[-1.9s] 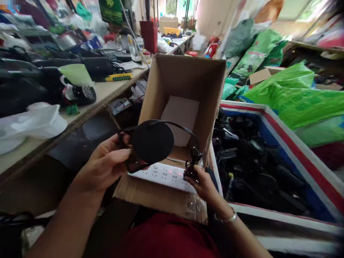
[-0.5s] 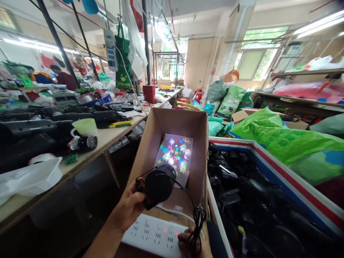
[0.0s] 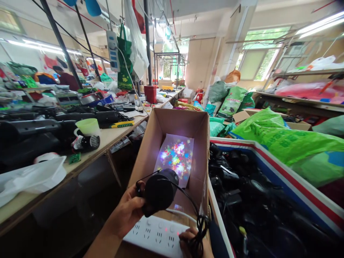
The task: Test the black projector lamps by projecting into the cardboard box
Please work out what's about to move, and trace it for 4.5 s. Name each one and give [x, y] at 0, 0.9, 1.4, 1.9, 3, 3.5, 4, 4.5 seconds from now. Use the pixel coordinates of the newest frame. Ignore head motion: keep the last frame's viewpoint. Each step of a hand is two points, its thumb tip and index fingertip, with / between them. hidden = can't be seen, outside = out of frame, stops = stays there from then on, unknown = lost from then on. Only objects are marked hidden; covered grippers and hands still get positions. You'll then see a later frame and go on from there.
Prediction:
black projector lamp: [161, 190] [158, 194] [160, 199] [181, 215] [173, 202] outside outside outside
small hammer with black handle: [245, 244] [245, 244] [245, 244] [245, 244] outside outside hidden hidden
left hand: [146, 200]/[145, 185] [144, 205]/[141, 196] [149, 210]/[146, 203] [173, 251]/[175, 250] [179, 229]/[178, 209] outside outside outside
right hand: [181, 241]/[178, 239] [181, 239]/[181, 231] [181, 235]/[179, 242] [196, 236]/[194, 214] outside outside unknown

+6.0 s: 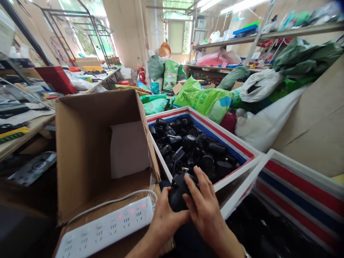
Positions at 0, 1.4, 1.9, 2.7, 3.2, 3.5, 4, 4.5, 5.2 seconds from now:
black projector lamp: [189, 143] [189, 143] [189, 143] [170, 176] [133, 185] [124, 189] [104, 191] [145, 208] [109, 190]

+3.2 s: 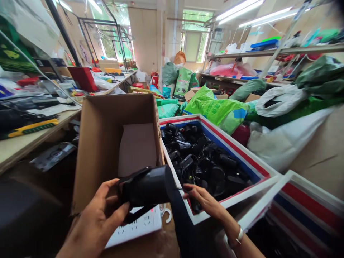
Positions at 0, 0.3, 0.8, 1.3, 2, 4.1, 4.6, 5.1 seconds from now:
black projector lamp: [148, 188] [138, 190] [121, 190] [157, 213] [124, 189] [95, 185] [98, 185] [121, 182]
left hand: [133, 199]/[122, 184] [123, 204]/[111, 195] [104, 213]/[102, 202] [139, 230]/[137, 216] [108, 211]/[103, 202] [75, 204]/[75, 193] [75, 205]/[74, 194] [96, 204]/[91, 194]
right hand: [192, 191]/[186, 186] [207, 194]/[207, 195] [203, 200]/[206, 202] [157, 235]/[163, 191] [163, 203]/[160, 201] unknown

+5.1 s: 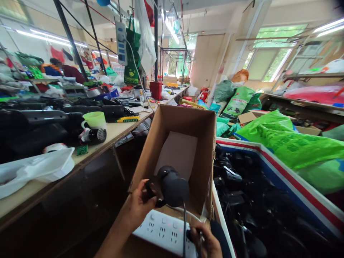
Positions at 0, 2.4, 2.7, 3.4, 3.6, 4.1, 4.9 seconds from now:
black projector lamp: [317, 238] [317, 238] [311, 236] [312, 250] [293, 243] [247, 237] [217, 242]
right hand: [193, 231]/[190, 233] [333, 254]/outside [316, 253]/[337, 244] outside/[326, 238] outside/[296, 239] outside/[264, 234] outside/[225, 239]

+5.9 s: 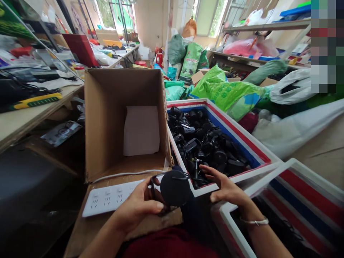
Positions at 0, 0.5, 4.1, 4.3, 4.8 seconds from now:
black projector lamp: [175, 188] [149, 184] [155, 172] [158, 174] [167, 181]
left hand: [165, 209]/[165, 185] [126, 213]/[130, 178] [139, 196]/[151, 188] [144, 198]/[153, 189] [148, 200]/[145, 175]
right hand: [208, 200]/[200, 167] [182, 177]/[182, 178] [169, 176]/[156, 173] [167, 182]/[164, 170] [179, 200]/[171, 174]

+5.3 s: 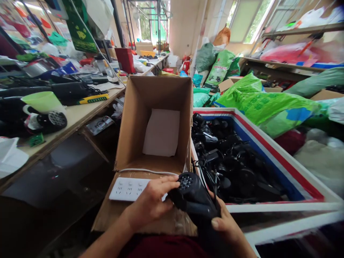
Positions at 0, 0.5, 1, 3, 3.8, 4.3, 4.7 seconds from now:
black projector lamp: [193, 196] [191, 204] [194, 202] hidden hidden hidden hidden
left hand: [168, 200]/[182, 187] [185, 215]/[186, 175] [181, 208]/[186, 178] unknown
right hand: [214, 221]/[200, 191] [205, 211]/[196, 200] [210, 220]/[202, 194] [219, 177]/[220, 175] [218, 158]/[217, 162] unknown

